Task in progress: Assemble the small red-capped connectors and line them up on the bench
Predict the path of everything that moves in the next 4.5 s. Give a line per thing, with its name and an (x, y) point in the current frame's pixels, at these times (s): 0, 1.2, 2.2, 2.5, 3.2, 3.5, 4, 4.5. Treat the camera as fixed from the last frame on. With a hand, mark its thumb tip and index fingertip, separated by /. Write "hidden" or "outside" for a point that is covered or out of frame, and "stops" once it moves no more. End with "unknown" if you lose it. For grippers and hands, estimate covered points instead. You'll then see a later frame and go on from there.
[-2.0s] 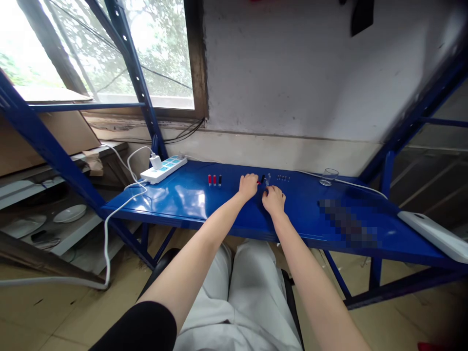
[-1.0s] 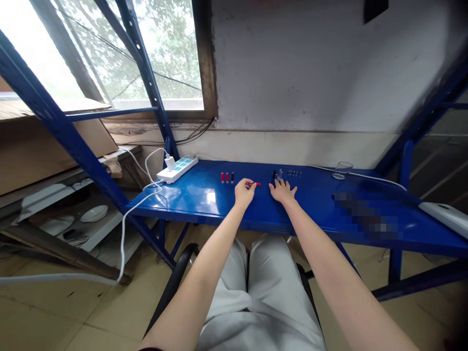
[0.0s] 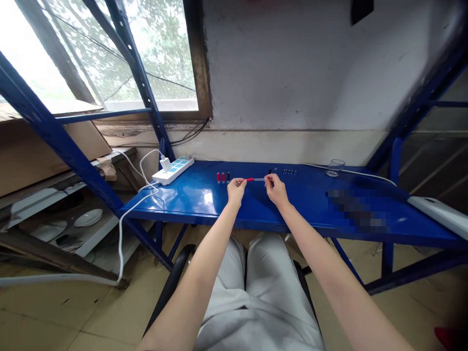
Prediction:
red connector cap: (249, 179) (254, 182) (251, 172) (238, 178) (233, 178) stops
clear connector body: (260, 179) (251, 185) (253, 177) (238, 182) (233, 182) stops
left hand: (246, 180)/(244, 181) (252, 180)/(251, 179) (253, 169)/(250, 170) (240, 172)/(240, 175) (231, 171)/(234, 174) (231, 172)/(233, 174) (232, 172)/(234, 174) (239, 166)/(238, 164)
right hand: (266, 179)/(264, 180) (259, 186)/(255, 183) (261, 184)/(258, 183) (262, 185)/(259, 185) (263, 185)/(259, 185) (263, 185)/(259, 185) (262, 185)/(259, 185) (267, 182)/(264, 182)

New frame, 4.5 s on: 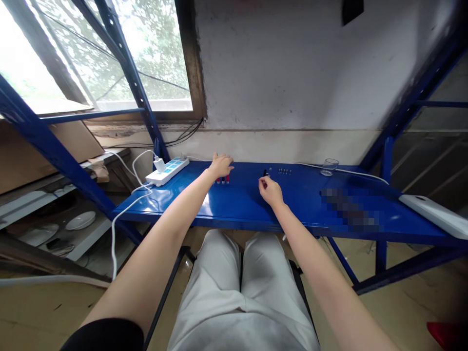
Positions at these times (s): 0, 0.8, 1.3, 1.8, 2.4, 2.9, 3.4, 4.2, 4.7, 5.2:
black connector cap: (265, 173) hidden hidden (248, 181) (245, 182) (247, 180) (249, 184) (253, 185) (247, 172) (234, 177)
clear connector body: (268, 175) (268, 175) (268, 175) (268, 175) (266, 177) (256, 178) (257, 178) (255, 184) (247, 179) (233, 183)
left hand: (233, 167)/(233, 164) (264, 177)/(266, 163) (262, 173)/(264, 173) (247, 181)/(247, 179) (243, 183)/(243, 182) (244, 183)/(243, 182) (246, 182)/(247, 183) (251, 185)/(250, 184) (248, 173)/(247, 171) (234, 175)/(235, 176)
right hand: (261, 183)/(258, 182) (275, 182)/(274, 178) (271, 184)/(269, 180) (262, 180)/(265, 177) (263, 178)/(265, 177) (263, 174)/(264, 179) (262, 174)/(263, 179) (256, 180)/(257, 183) (263, 175)/(262, 177) (261, 179)/(261, 179)

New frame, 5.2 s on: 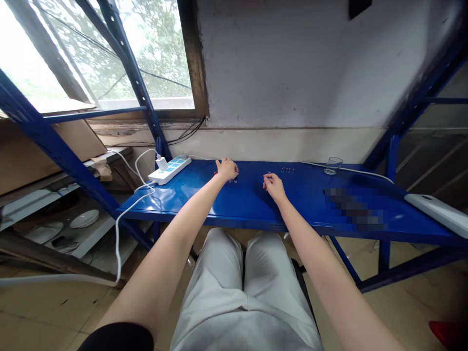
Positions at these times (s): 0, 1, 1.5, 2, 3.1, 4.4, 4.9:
left hand: (237, 174)/(237, 174) (234, 174)/(234, 174) (237, 166)/(236, 164) (232, 179)/(234, 185) (232, 180)/(234, 187) (222, 176)/(226, 183) (223, 177)/(227, 183)
right hand: (264, 177)/(264, 178) (263, 179)/(263, 178) (263, 179)/(263, 178) (266, 175)/(264, 181) (265, 176)/(263, 182) (237, 184)/(239, 184) (232, 182)/(236, 182)

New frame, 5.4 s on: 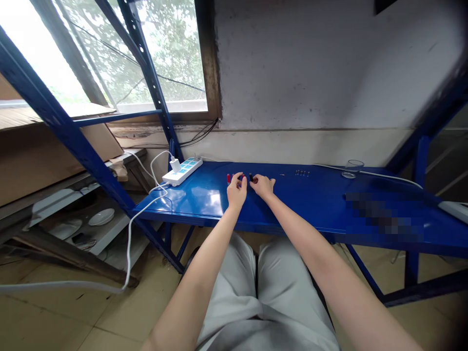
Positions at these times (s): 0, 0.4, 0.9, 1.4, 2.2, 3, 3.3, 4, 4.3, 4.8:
black connector cap: (252, 178) (261, 183) (267, 182) (268, 183) (265, 183) (269, 181) (269, 181) (263, 181) stops
left hand: (245, 179)/(244, 174) (257, 185)/(260, 181) (263, 180)/(263, 179) (264, 183)/(263, 183) (259, 180)/(260, 190) (263, 180)/(262, 179) (264, 182)/(263, 182) (257, 180)/(256, 180) stops
right hand: (252, 181)/(252, 182) (266, 184)/(264, 185) (275, 180)/(269, 179) (275, 179)/(272, 187) (272, 180)/(268, 189) (279, 177)/(273, 186) (278, 177)/(274, 187) unknown

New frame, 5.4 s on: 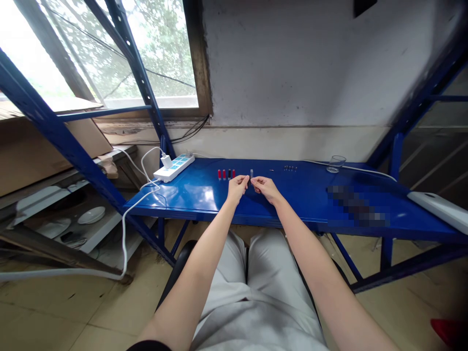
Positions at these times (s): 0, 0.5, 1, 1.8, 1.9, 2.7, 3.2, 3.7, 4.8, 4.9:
red connector cap: (233, 174) (233, 174) (233, 174) (233, 174) (233, 174) (233, 174) (233, 174) hidden (250, 178) (251, 179)
black connector cap: (250, 182) (250, 182) (263, 171) stops
clear connector body: (252, 174) (255, 175) (270, 164) stops
left hand: (250, 176)/(250, 181) (250, 177)/(252, 182) (244, 177)/(249, 180) (249, 180)/(253, 183) (249, 180)/(253, 183) (249, 181)/(252, 183) (243, 181)/(247, 183) (238, 180)/(233, 168) (246, 175)/(250, 176) (246, 175)/(250, 176)
right hand: (252, 180)/(252, 183) (249, 182)/(253, 184) (262, 168)/(265, 173) (263, 170)/(264, 171) (263, 169)/(264, 170) (266, 173)/(265, 173) (266, 173)/(266, 174) (262, 172)/(260, 171) (258, 175)/(257, 184) (257, 176)/(257, 184)

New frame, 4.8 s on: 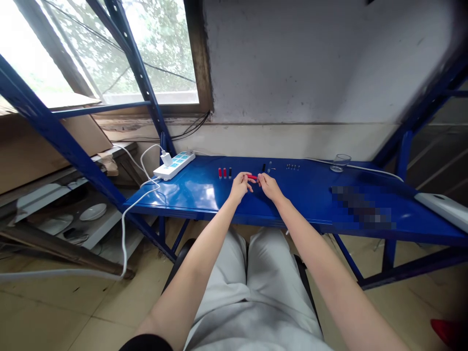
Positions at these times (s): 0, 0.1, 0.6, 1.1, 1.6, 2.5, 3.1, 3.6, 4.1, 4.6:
red connector cap: (252, 177) (252, 178) (254, 177) (251, 176) (250, 176) (252, 180) (253, 181) (252, 182) (273, 171) (266, 172)
right hand: (260, 174)/(258, 183) (258, 175)/(258, 183) (260, 175)/(259, 181) (259, 176)/(258, 180) (256, 178)/(254, 178) (253, 180)/(252, 181) (250, 184)/(251, 185) (249, 185)/(250, 186) (270, 175)/(273, 177) (264, 172)/(266, 173)

